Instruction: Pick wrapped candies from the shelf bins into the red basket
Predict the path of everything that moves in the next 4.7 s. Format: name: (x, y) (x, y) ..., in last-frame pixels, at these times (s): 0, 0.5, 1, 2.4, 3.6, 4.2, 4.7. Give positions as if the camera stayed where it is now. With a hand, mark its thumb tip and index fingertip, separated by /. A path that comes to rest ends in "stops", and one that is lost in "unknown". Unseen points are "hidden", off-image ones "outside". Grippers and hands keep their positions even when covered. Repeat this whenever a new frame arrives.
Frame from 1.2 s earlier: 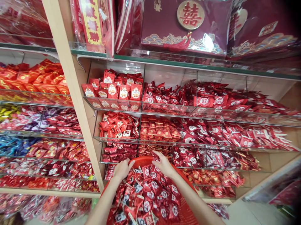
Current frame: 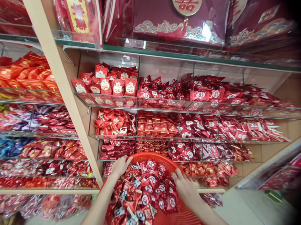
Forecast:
right hand: (181, 181)/(172, 175) (178, 183)/(168, 172) (176, 197)/(167, 188) (171, 179)/(164, 171) (176, 178)/(169, 170) (156, 170)/(154, 165) (153, 163)/(151, 162)

